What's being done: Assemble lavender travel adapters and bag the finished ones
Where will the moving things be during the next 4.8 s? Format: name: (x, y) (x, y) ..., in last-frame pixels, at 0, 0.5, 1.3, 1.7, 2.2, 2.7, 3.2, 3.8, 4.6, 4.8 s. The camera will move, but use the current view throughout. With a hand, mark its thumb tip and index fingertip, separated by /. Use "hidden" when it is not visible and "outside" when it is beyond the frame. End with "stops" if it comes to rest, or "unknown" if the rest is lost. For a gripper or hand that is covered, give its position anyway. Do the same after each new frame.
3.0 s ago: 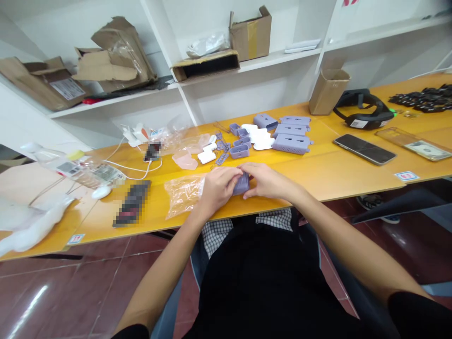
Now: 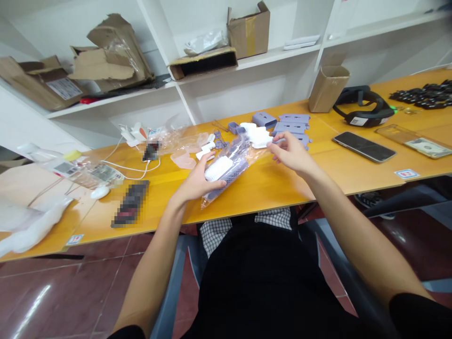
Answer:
lavender adapter with white oval top: (225, 170) (231, 169) (239, 190) (242, 203) (241, 200) (242, 181) (245, 181) stops
clear plastic bag: (230, 166) (235, 159) (238, 182) (240, 196) (238, 195) (237, 178) (240, 177) stops
left hand: (227, 182)/(216, 153) (230, 168)/(236, 163) (225, 162)/(227, 163) (229, 168)/(226, 171) (223, 167)/(215, 168) (232, 156)/(230, 154) (230, 157)/(229, 152) (231, 154)/(228, 151) (221, 155)/(226, 158) (220, 155)/(228, 157)
right hand: (266, 145)/(271, 141) (247, 153)/(254, 134) (241, 178)/(236, 164) (242, 170)/(245, 170) (247, 167)/(250, 166) (245, 156)/(248, 154) (249, 155)/(250, 150) (248, 155)/(249, 150) (253, 152)/(255, 152) (254, 152)/(255, 152)

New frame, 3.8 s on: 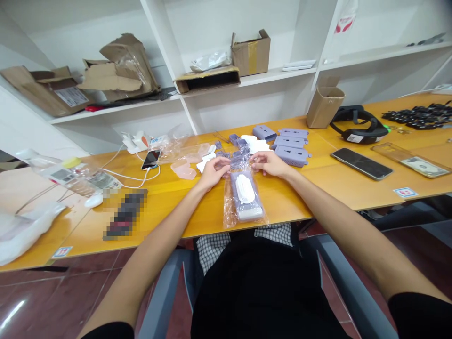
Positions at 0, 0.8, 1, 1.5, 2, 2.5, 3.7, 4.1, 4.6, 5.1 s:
left hand: (232, 166)/(230, 163) (222, 167)/(227, 170) (222, 167)/(229, 169) (228, 166)/(230, 164) (229, 165)/(231, 159) (236, 165)/(232, 159) (241, 172)/(239, 170) (237, 171)/(233, 169) stops
right hand: (249, 168)/(250, 162) (254, 165)/(256, 165) (256, 165)/(257, 165) (252, 164)/(252, 165) (249, 169)/(254, 163) (253, 162)/(257, 152) (246, 174)/(250, 167) (248, 173)/(254, 168) stops

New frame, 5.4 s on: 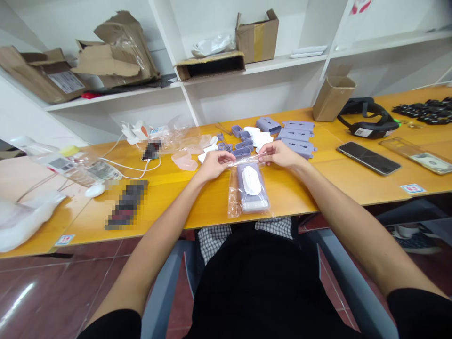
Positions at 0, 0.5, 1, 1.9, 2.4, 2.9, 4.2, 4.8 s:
lavender adapter with white oval top: (253, 186) (253, 187) (254, 188) (255, 192) (250, 188) (255, 189) (254, 190) (243, 185)
left hand: (233, 164)/(234, 162) (228, 165)/(231, 166) (233, 159)/(235, 161) (237, 167)/(236, 172) (238, 164)/(236, 167) (237, 165)/(235, 169) (225, 189)/(226, 173) (242, 223)/(237, 210)
right hand: (256, 163)/(260, 158) (259, 163)/(261, 162) (259, 163)/(259, 166) (251, 165)/(251, 168) (255, 162)/(252, 165) (257, 162)/(260, 166) (277, 165)/(274, 158) (264, 161)/(257, 162)

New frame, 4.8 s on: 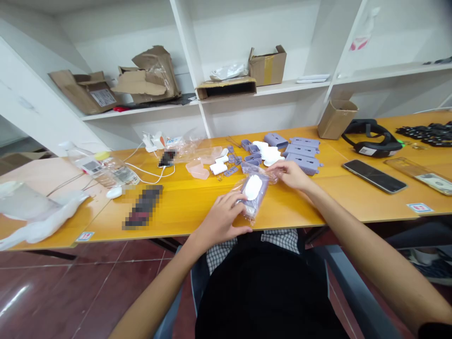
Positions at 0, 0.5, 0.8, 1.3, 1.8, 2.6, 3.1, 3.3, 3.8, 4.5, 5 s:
lavender adapter with white oval top: (253, 194) (250, 189) (251, 197) (247, 193) (227, 184) (195, 125) (203, 117) (211, 125) (211, 131) (214, 136) (213, 140)
clear plastic bag: (254, 191) (253, 186) (258, 194) (254, 193) (224, 180) (199, 126) (203, 116) (212, 124) (212, 132) (216, 136) (213, 141)
left hand: (251, 230)/(246, 217) (245, 216)/(243, 193) (238, 217)/(240, 210) (233, 206)/(225, 192) (257, 215)/(237, 189) (206, 134)/(202, 128) (206, 133)/(199, 123) (206, 135)/(204, 125) (209, 134)/(206, 131) (210, 137)/(207, 127) (245, 199)/(244, 185)
right hand: (272, 173)/(265, 173) (271, 177)/(271, 184) (265, 188)/(266, 184) (265, 191)/(264, 173) (239, 196)/(249, 185) (260, 196)/(258, 189) (259, 201)/(255, 195) (258, 202)/(254, 197) (257, 202)/(254, 199) (257, 202)/(255, 200) (254, 203)/(255, 185)

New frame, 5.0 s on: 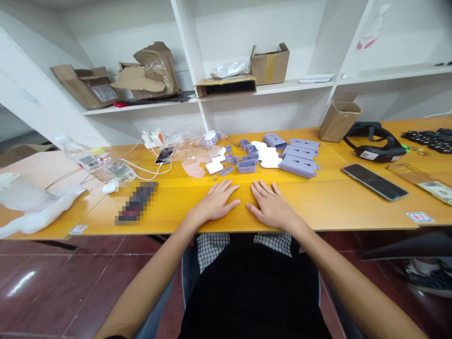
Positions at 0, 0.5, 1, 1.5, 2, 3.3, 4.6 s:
lavender slotted adapter housing: (299, 167) (299, 167) (299, 167) (299, 167) (299, 167) (300, 168) (255, 186)
small white plastic insert: (215, 169) (215, 169) (215, 169) (215, 169) (215, 169) (217, 171) (228, 190)
left hand: (239, 200)/(239, 186) (239, 200)/(240, 188) (242, 197)/(242, 184) (242, 198)/(241, 185) (229, 191)/(228, 184) (221, 187)/(223, 176) (232, 194)/(236, 183)

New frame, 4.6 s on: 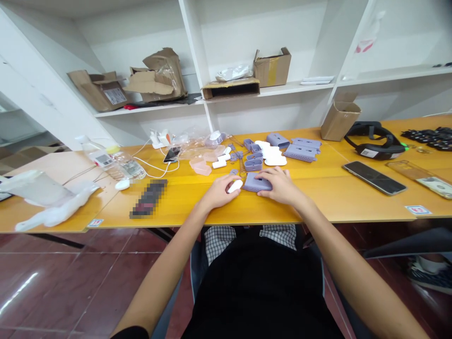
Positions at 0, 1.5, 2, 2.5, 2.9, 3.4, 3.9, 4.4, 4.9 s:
lavender slotted adapter housing: (260, 183) (264, 189) stops
small white plastic insert: (234, 186) (239, 190) (240, 191) (241, 190) stops
left hand: (238, 189)/(241, 180) (236, 201)/(243, 181) (238, 202)/(243, 183) (241, 204)/(243, 184) (245, 204)/(244, 184) (248, 205)/(247, 186) (244, 201)/(249, 186) stops
right hand: (257, 192)/(252, 180) (268, 204)/(259, 179) stops

